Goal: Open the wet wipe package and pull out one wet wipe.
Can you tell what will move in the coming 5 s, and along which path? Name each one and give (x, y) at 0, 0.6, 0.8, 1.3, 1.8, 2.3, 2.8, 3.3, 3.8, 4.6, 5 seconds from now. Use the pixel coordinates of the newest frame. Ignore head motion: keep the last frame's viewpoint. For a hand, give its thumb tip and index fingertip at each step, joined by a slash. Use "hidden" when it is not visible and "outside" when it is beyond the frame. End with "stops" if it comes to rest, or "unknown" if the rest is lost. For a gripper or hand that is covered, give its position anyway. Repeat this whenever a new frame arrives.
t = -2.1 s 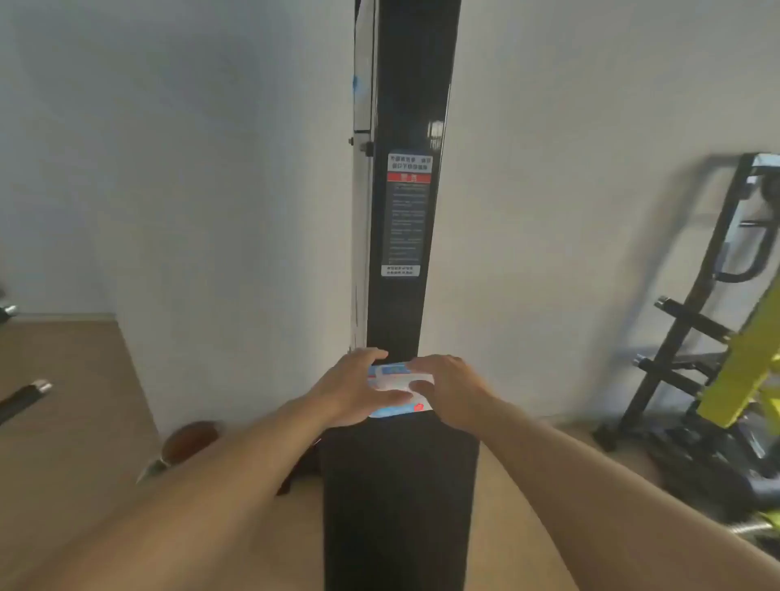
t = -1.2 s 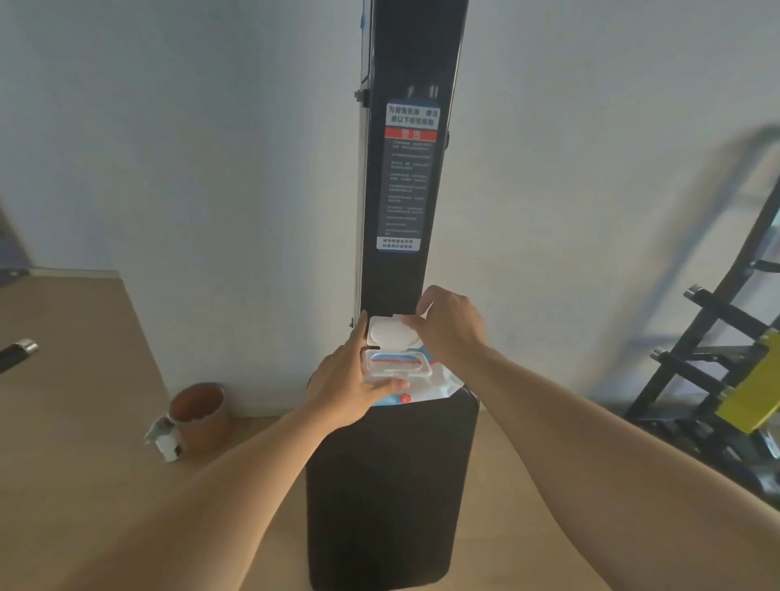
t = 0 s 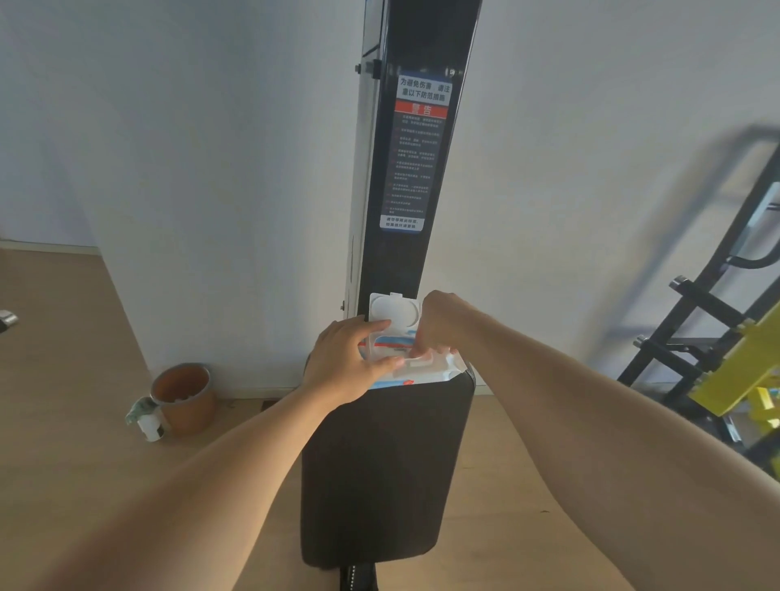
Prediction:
left hand: (403, 354)/(388, 322) (405, 354)/(387, 336) (391, 331)/(382, 338) (381, 330)/(383, 325) (415, 367)/(390, 325) (401, 341)/(390, 319) (374, 330)/(382, 331) (370, 329)/(385, 335) (374, 329)/(385, 329) (385, 334)/(387, 324) (402, 348)/(389, 334)
right hand: (411, 353)/(426, 329) (369, 325)/(376, 336) (375, 331)/(380, 336) (393, 344)/(393, 347) (394, 340)/(404, 347) (423, 318)/(410, 314) (384, 343)/(389, 347) (413, 333)/(407, 343) (386, 340)/(403, 346) (411, 328)/(414, 342) (399, 322)/(406, 342)

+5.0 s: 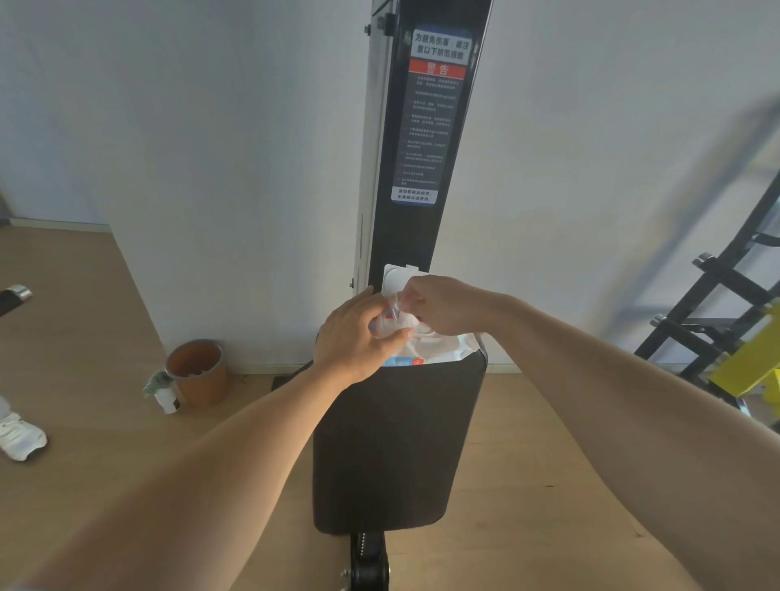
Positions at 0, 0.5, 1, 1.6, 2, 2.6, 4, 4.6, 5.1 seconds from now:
left hand: (413, 325)/(400, 310) (412, 321)/(400, 294) (410, 322)/(401, 295) (393, 306)/(396, 306) (397, 306)/(394, 315) (394, 311)/(391, 313) (402, 310)/(400, 315) (382, 296)/(384, 304) (399, 300)/(390, 311)
right hand: (411, 298)/(418, 319) (420, 320)/(414, 321) (407, 313)/(410, 310) (410, 296)/(412, 308) (400, 306)/(401, 303) (400, 297)/(404, 288) (429, 282)/(429, 289) (416, 302)/(427, 312) (440, 301)/(424, 282)

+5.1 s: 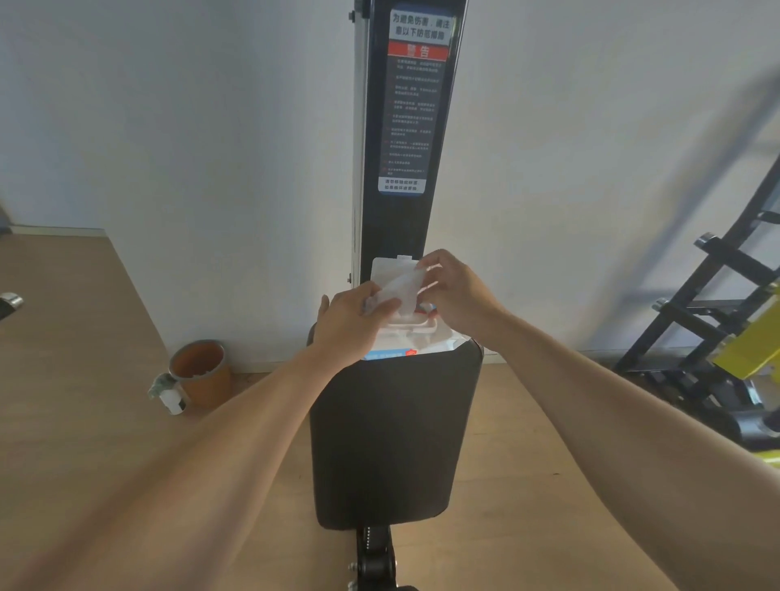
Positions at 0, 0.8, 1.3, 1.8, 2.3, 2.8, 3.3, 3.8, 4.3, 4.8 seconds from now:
white wet wipe: (400, 290) (404, 304) (407, 294) (407, 285) (398, 325) (499, 279) hidden hidden hidden hidden
left hand: (390, 294)/(382, 305) (396, 291)/(389, 310) (383, 297)/(383, 314) (391, 307)/(387, 316) (378, 294)/(391, 305) (384, 298)/(387, 310) (387, 314)/(374, 287) (367, 313)/(391, 307) (408, 347)/(390, 300) (402, 354)/(392, 300)
right hand: (432, 293)/(415, 274) (404, 284)/(397, 282) (417, 266)/(410, 271) (418, 230)/(408, 237) (419, 276)/(408, 280) (557, 214)/(549, 214) (425, 296)/(404, 303) (438, 326)/(416, 314) (414, 326)/(416, 302) (406, 343)/(410, 303)

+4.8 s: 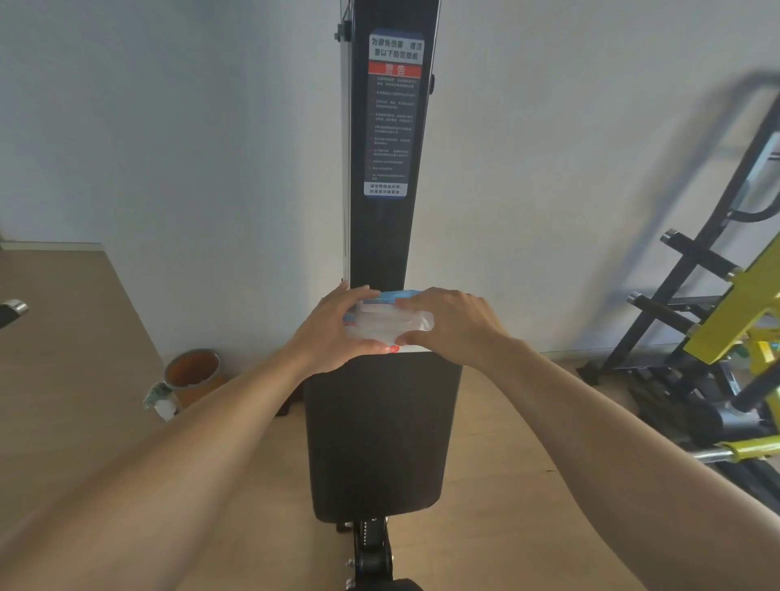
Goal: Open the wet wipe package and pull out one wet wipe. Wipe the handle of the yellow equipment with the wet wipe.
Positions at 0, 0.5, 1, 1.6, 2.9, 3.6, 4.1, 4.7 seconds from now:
white wet wipe: hidden (462, 313) (525, 412) (665, 508) outside outside outside (768, 387)
left hand: (389, 343)/(380, 295) (392, 284)/(374, 266) (519, 415)/(518, 420) (639, 467)/(642, 473) (763, 382)/(757, 372) outside outside outside
right hand: (392, 332)/(395, 296) (463, 266)/(433, 257) (540, 373)/(531, 378) (672, 478)/(644, 486) outside outside outside (771, 386)/(775, 392)

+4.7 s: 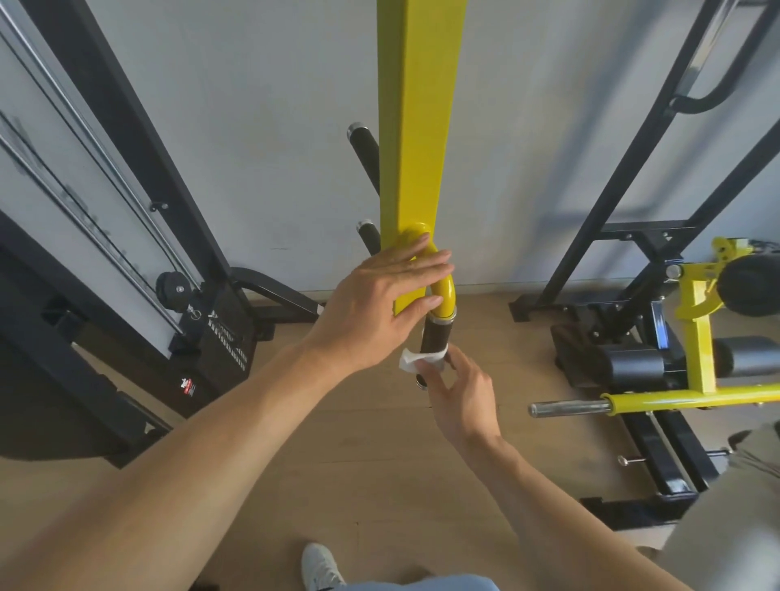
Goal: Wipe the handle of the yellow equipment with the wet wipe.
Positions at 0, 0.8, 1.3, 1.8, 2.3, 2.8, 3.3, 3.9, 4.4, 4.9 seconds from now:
white wet wipe: (422, 359) (423, 377) (441, 343) (429, 340) (420, 364) (433, 359) (434, 364) (329, 372) (351, 231) (359, 227)
left hand: (436, 295)/(446, 260) (417, 288)/(444, 259) (413, 295)/(442, 260) (396, 375)/(395, 337) (404, 343)/(408, 317) (388, 298)/(436, 253) (397, 296)/(439, 249) (314, 258)/(318, 247) (342, 200)/(354, 215) (369, 204)/(372, 206)
right hand: (424, 359)/(430, 368) (422, 370)/(426, 376) (451, 342)/(436, 341) (429, 340)/(429, 323) (417, 366)/(423, 362) (420, 357)/(439, 373) (426, 358)/(433, 369) (326, 369)/(327, 374) (346, 230)/(361, 225) (352, 231)/(356, 232)

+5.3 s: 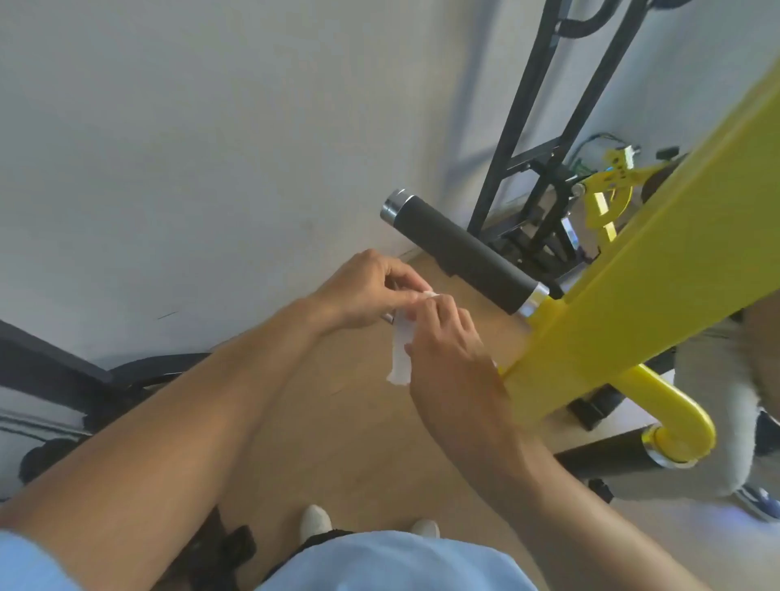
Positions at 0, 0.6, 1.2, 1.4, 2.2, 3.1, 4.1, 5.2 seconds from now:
white wet wipe: (403, 344) (447, 325) (431, 320) (441, 321) (412, 317) (419, 335) (423, 238) (428, 222)
left hand: (429, 294)/(429, 289) (413, 294)/(420, 289) (420, 284)/(428, 282) (417, 284)/(425, 281) (419, 281)/(426, 280) (410, 286)/(415, 269) (385, 182)/(392, 200) (413, 179)/(423, 183)
right hand: (419, 351)/(420, 331) (463, 332)/(471, 327) (456, 324)/(470, 320) (452, 330)/(464, 294) (430, 307)/(440, 317) (445, 322)/(425, 320) (427, 244)/(445, 195) (451, 223)/(465, 199)

